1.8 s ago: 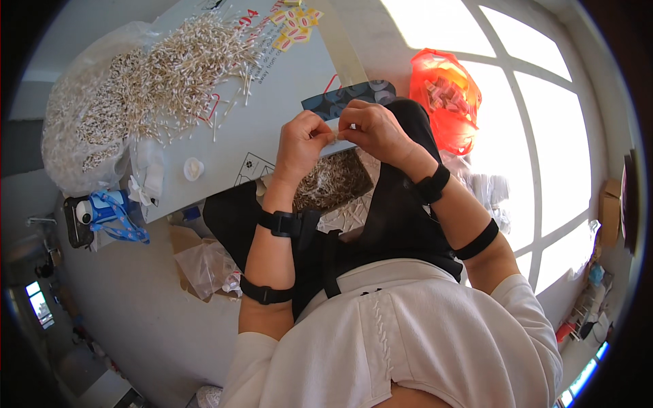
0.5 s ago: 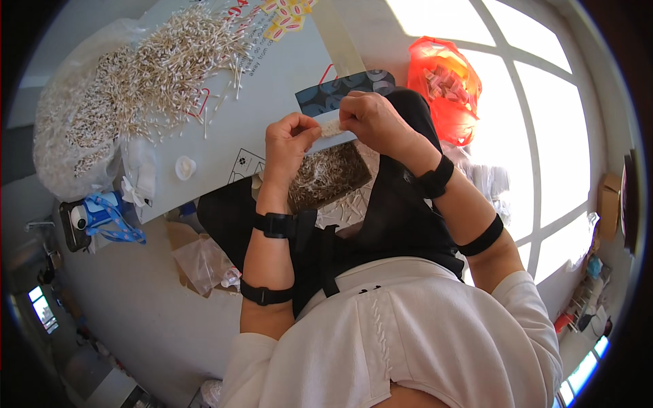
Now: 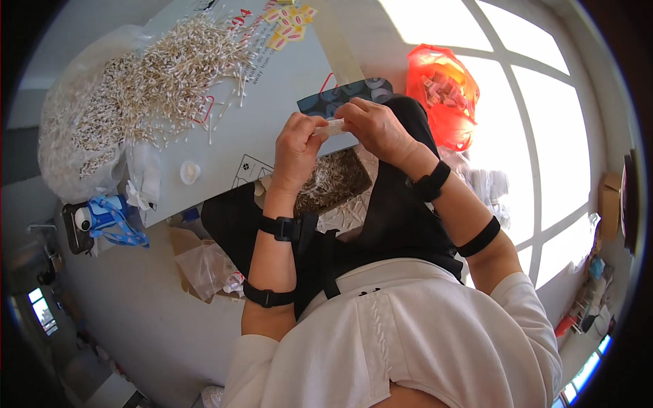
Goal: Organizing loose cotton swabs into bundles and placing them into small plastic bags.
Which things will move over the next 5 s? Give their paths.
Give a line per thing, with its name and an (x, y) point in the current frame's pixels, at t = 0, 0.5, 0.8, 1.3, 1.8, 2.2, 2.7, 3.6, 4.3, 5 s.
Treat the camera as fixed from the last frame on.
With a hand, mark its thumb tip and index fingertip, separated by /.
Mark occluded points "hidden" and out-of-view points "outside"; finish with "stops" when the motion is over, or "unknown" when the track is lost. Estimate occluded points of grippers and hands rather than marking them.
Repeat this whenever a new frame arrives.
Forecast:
left hand: (323, 132)/(319, 129) (318, 126)/(321, 112) (320, 121)/(320, 112) (329, 122)/(333, 113) (322, 127)/(313, 125) (321, 125)/(320, 114) (323, 123)/(320, 118) (320, 118)/(316, 115) (307, 125)/(305, 122) (317, 122)/(316, 120)
right hand: (347, 130)/(349, 123) (344, 114)/(345, 110) (341, 120)/(339, 111) (340, 122)/(345, 117) (341, 123)/(345, 119) (339, 121)/(345, 114) (336, 124)/(338, 117) (334, 117)/(338, 112) stops

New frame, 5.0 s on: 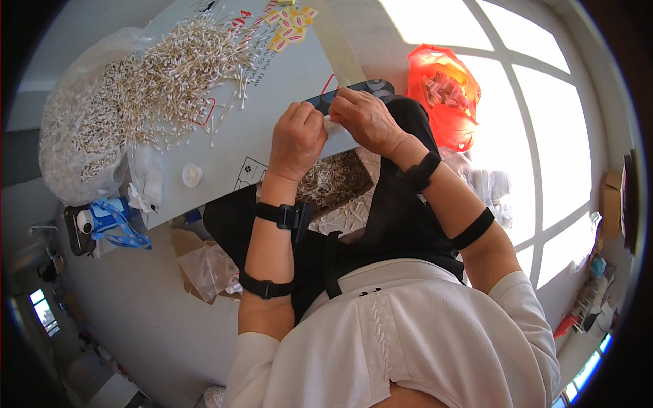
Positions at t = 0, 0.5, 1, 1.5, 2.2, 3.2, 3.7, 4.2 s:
small clear bag of cotton swabs: (331, 125) (332, 127) (335, 125) (338, 124) (328, 135) (332, 203) (332, 191) (323, 190)
left hand: (319, 124)/(318, 122) (321, 121)/(319, 120) (324, 121)/(321, 119) (325, 121)/(324, 119) (298, 130)/(291, 123) (283, 178)/(285, 174) (346, 186)/(334, 159) (344, 184)/(333, 159)
right hand: (334, 119)/(340, 115) (334, 118)/(336, 114) (346, 119)/(348, 112) (343, 118)/(342, 113) (345, 116)/(347, 115) (343, 167)/(345, 160) (359, 167)/(359, 160) (346, 184)/(355, 177)

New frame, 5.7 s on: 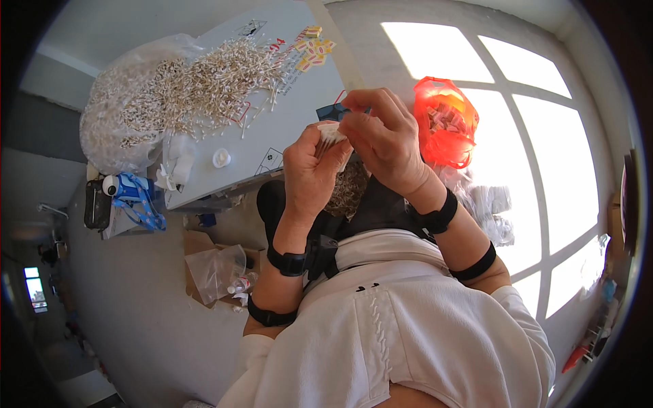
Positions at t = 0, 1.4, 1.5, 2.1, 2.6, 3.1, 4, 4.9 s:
small clear bag of cotton swabs: (331, 138) (332, 134) (333, 133) (340, 131) (345, 134) (342, 133) (335, 133) (336, 139)
left hand: (348, 142)/(343, 128) (336, 136)/(330, 120) (333, 137)/(328, 120) (323, 138)/(328, 115) (325, 141)/(333, 119) (323, 140)/(330, 119) (330, 139)/(327, 120) (344, 145)/(334, 125)
right hand: (350, 133)/(354, 125) (338, 140)/(337, 132) (337, 142)/(340, 131) (345, 117)/(338, 120) (351, 120)/(350, 121) (358, 115)/(351, 117) (352, 126)/(353, 116) (352, 126)/(357, 118)

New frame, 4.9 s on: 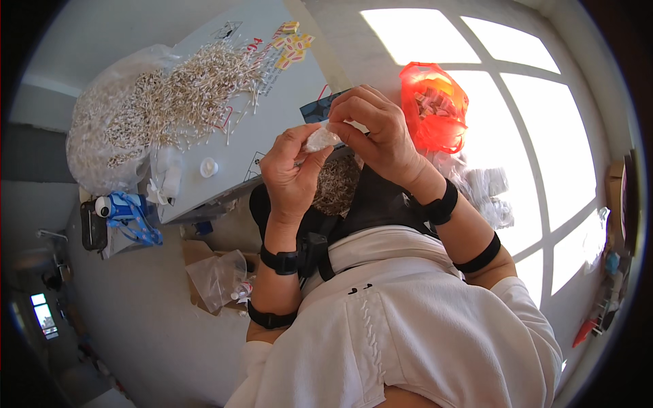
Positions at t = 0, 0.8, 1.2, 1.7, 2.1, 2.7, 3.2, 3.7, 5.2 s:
small clear bag of cotton swabs: (319, 141) (324, 140) (321, 142) (315, 143) (323, 147) (320, 149) (330, 147) (325, 147) (330, 157)
left hand: (329, 145)/(316, 125) (334, 148)/(325, 128) (337, 150)/(329, 128) (331, 148)/(321, 126) (312, 139)/(299, 119) (297, 133)/(294, 138) (311, 137)/(305, 130) (313, 139)/(310, 132) (332, 150)/(324, 134)
right hand: (335, 125)/(340, 117) (331, 152)/(332, 134) (334, 139)/(338, 131) (336, 147)/(328, 131) (338, 146)/(331, 132) (333, 139)/(336, 130) (338, 133)/(345, 126) (341, 148)/(336, 141) (345, 149)/(335, 134)

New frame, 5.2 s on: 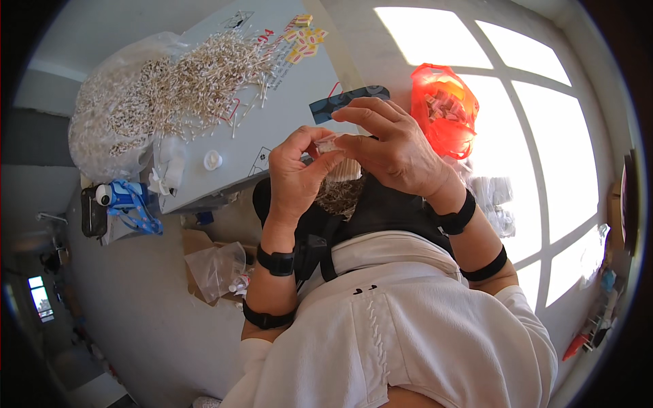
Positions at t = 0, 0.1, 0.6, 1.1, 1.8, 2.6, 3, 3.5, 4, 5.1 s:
small clear bag of cotton swabs: (340, 161) (338, 162) (338, 161) (338, 162) (338, 164) (340, 155) (329, 137) (330, 128) (331, 129) (335, 131)
left hand: (342, 154)/(334, 137) (340, 153)/(331, 135) (340, 153)/(331, 140) (342, 153)/(333, 138) (341, 153)/(336, 139) (330, 141)/(326, 138) (318, 123)/(314, 123) (322, 120)/(316, 121) (311, 126)/(310, 126) (325, 125)/(318, 123)
right hand: (355, 154)/(347, 139) (357, 157)/(345, 139) (355, 152)/(354, 139) (352, 156)/(349, 146) (349, 136)/(348, 128) (350, 139)/(354, 135) (333, 122)/(338, 119) (330, 119)/(335, 115) (338, 122)/(340, 116) (353, 121)/(352, 116)

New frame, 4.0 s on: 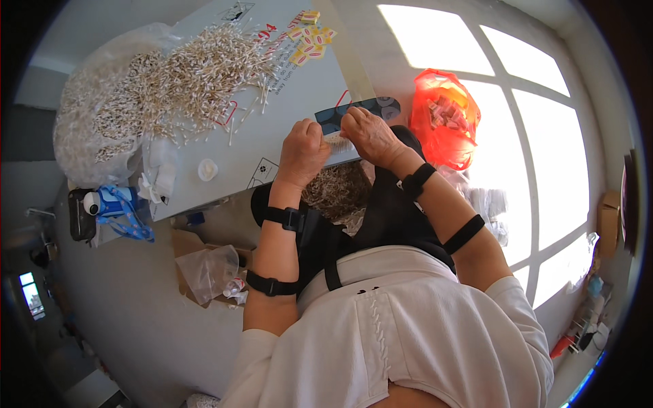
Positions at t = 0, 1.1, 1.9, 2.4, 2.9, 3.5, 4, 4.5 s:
small clear bag of cotton swabs: (338, 142) (343, 144) (344, 144) (330, 130) (323, 134) (335, 143) (339, 152) (339, 158)
left hand: (316, 137)/(316, 138) (331, 136)/(325, 135) (340, 137)/(336, 136) (327, 144)/(326, 141) (316, 136)/(307, 135) (347, 154)/(332, 131) (353, 163)/(333, 143) (362, 170)/(346, 145)
right hand: (345, 134)/(348, 128) (362, 134)/(362, 130) (350, 135)/(351, 132) (345, 141)/(346, 138) (331, 139)/(341, 131) (340, 154)/(338, 134) (346, 163)/(344, 141) (345, 168)/(339, 143)

